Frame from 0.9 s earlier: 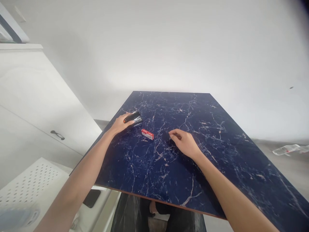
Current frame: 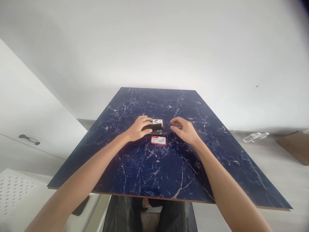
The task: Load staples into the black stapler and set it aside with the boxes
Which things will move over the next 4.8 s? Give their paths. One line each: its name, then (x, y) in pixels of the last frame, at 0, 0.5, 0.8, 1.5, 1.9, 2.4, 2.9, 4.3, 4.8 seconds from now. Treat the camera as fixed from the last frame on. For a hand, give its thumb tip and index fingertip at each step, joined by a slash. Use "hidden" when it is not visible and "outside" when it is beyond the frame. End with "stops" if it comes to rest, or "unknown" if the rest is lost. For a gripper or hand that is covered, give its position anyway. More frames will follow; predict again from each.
red and white staple box: (158, 140) (158, 140) (159, 141) (159, 140) (156, 136) (154, 133) (153, 136) (151, 136) (149, 134)
left hand: (152, 130)/(156, 126) (141, 123)/(144, 126) (142, 125)/(144, 125) (142, 134)/(146, 127) (156, 143)/(156, 129) (148, 134)/(150, 129) (148, 136)/(150, 133) (148, 138)/(151, 132) (147, 135)/(146, 129)
right hand: (172, 128)/(170, 125) (166, 140)/(165, 134) (165, 144)/(167, 141) (165, 143)/(164, 139) (163, 141)/(164, 134) (160, 141)/(158, 130) (157, 143)/(155, 132) (165, 137)/(163, 136) (159, 137)/(161, 138)

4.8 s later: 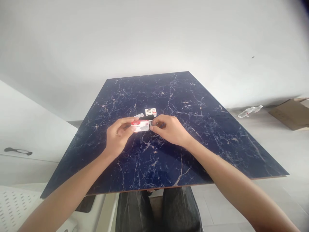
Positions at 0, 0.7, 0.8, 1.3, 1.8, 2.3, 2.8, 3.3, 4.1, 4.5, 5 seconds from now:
red and white staple box: (141, 126) (139, 122) (138, 122) (142, 126) (144, 128) (142, 131) (149, 143) stops
silver strip of staples: hidden (158, 116) (155, 119) (157, 119) hidden hidden hidden hidden (168, 126) (167, 114) (158, 121)
left hand: (136, 128)/(135, 122) (135, 125)/(133, 122) (134, 125)/(132, 122) (139, 132)/(136, 128) (140, 134)/(139, 130) (143, 136)/(143, 132) (130, 122)/(133, 119) stops
right hand: (152, 128)/(153, 129) (160, 116)/(158, 121) (156, 121)/(156, 125) (158, 117)/(165, 117) (154, 120)/(157, 129) (152, 126)/(148, 124) (162, 125)/(158, 121) (161, 126)/(158, 118) (169, 126)/(171, 127) (167, 118)/(170, 118) (162, 121)/(159, 121)

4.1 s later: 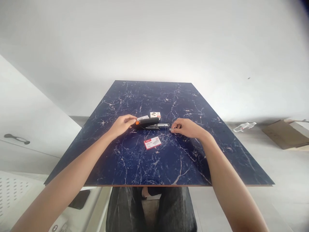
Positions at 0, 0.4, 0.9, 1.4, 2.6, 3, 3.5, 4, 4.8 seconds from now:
silver strip of staples: (170, 130) (171, 119) (162, 123) (161, 125) hidden hidden hidden hidden hidden
right hand: (172, 130)/(173, 130) (171, 122)/(174, 122) (166, 124)/(163, 124) (165, 126)/(162, 126) (166, 125)/(163, 125) (165, 125)/(161, 126) stops

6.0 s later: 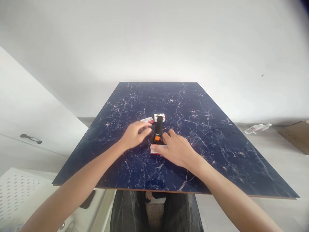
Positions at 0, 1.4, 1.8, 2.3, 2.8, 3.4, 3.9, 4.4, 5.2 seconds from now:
red and white staple box: (157, 149) (149, 132) (150, 135) (150, 136) (150, 137) (151, 136) (150, 136) (150, 134) (149, 133)
small white printed box: (159, 116) (159, 116) (156, 117) (166, 115) (146, 123) (149, 123) stops
left hand: (150, 129)/(152, 124) (144, 145)/(146, 116) (150, 145)/(153, 121) (150, 145)/(154, 122) (142, 133)/(142, 116) (148, 145)/(151, 124) (152, 142)/(153, 135) (150, 142)/(154, 134) (149, 145)/(150, 123)
right hand: (153, 146)/(163, 143) (145, 138)/(142, 126) (164, 120)/(156, 113) (163, 120)/(163, 116) (147, 122)/(151, 121) (157, 126)/(162, 126) (158, 124)/(162, 127) stops

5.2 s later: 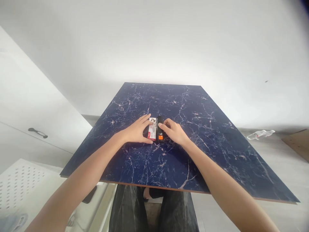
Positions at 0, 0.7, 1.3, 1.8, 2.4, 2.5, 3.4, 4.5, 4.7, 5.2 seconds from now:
black stapler with orange button: (160, 128) (164, 125) (233, 119) (232, 119) (234, 119) (234, 118) (233, 122) stops
red and white staple box: (152, 132) (156, 133) (219, 124) (224, 126) stops
small white printed box: (153, 122) (157, 122) (220, 117) (223, 119) (218, 117) stops
left hand: (152, 143)/(154, 122) (157, 143)/(159, 119) (228, 135)/(225, 114) (226, 128)/(228, 112) (172, 132)/(175, 127) (174, 130)/(176, 128) (170, 130)/(173, 133) (165, 122)/(167, 126) (166, 122)/(166, 126) (166, 121)/(169, 123)
right hand: (160, 124)/(165, 128) (160, 129)/(164, 126) (230, 123)/(231, 124) (240, 119)/(247, 116) (239, 121)/(235, 122) (240, 122)/(237, 122) (178, 135)/(177, 136) (169, 125)/(167, 127) (169, 125)/(167, 127) (171, 124)/(168, 124)

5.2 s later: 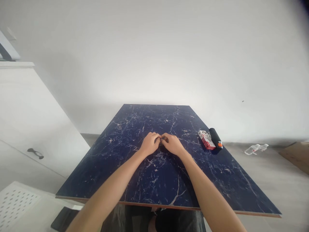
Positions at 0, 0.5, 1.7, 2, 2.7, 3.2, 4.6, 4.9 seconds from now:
black stapler with orange button: (216, 139) (214, 135) (128, 131) stops
red and white staple box: (209, 142) (209, 142) (120, 134) (119, 133) (118, 131) (116, 131) (124, 123) (125, 124)
small white printed box: (203, 135) (203, 135) (122, 128) (123, 126) (123, 126) (123, 126) hidden hidden
silver strip of staples: hidden hidden hidden hidden hidden (150, 121) (130, 119) (131, 119)
left hand: (159, 138)/(162, 140) (138, 134)/(141, 135) (124, 135)/(125, 130) (129, 139)/(128, 135) (124, 135)/(125, 127) (118, 134)/(118, 132) (123, 126)/(125, 119) (123, 128)/(125, 120)
right hand: (163, 141)/(161, 140) (209, 137)/(213, 138) (133, 123)/(131, 124) (140, 125)/(138, 124) (144, 129)/(140, 126) (151, 121)/(151, 119) (132, 119)/(131, 118) (133, 119)/(132, 118)

